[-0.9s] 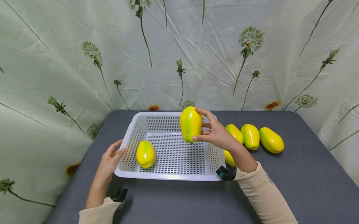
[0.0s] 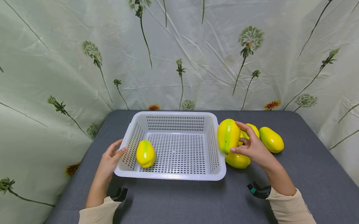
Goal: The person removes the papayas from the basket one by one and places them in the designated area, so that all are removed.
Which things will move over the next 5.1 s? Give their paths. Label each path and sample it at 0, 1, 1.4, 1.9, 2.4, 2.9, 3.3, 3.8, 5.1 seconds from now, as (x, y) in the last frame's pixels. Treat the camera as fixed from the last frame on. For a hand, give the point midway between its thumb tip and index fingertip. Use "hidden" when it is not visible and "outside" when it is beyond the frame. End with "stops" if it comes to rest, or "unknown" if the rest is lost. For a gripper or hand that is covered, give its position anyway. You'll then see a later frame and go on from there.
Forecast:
yellow-green papaya: (229, 136) (257, 158) (253, 162) stops
right hand: (233, 135) (260, 155) (255, 159) (258, 150) (254, 137) (235, 121) (203, 116) (163, 125) (144, 152)

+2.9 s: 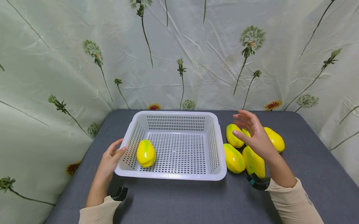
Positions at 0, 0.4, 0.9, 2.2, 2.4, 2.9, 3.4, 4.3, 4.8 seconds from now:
yellow-green papaya: (146, 154) (146, 154) (146, 154) (151, 152) (151, 151) (154, 144) (163, 133) (192, 124) (222, 127)
right hand: (236, 121) (204, 115) (164, 125) (144, 152) (144, 151) (149, 143) (160, 132) (191, 123) (225, 127)

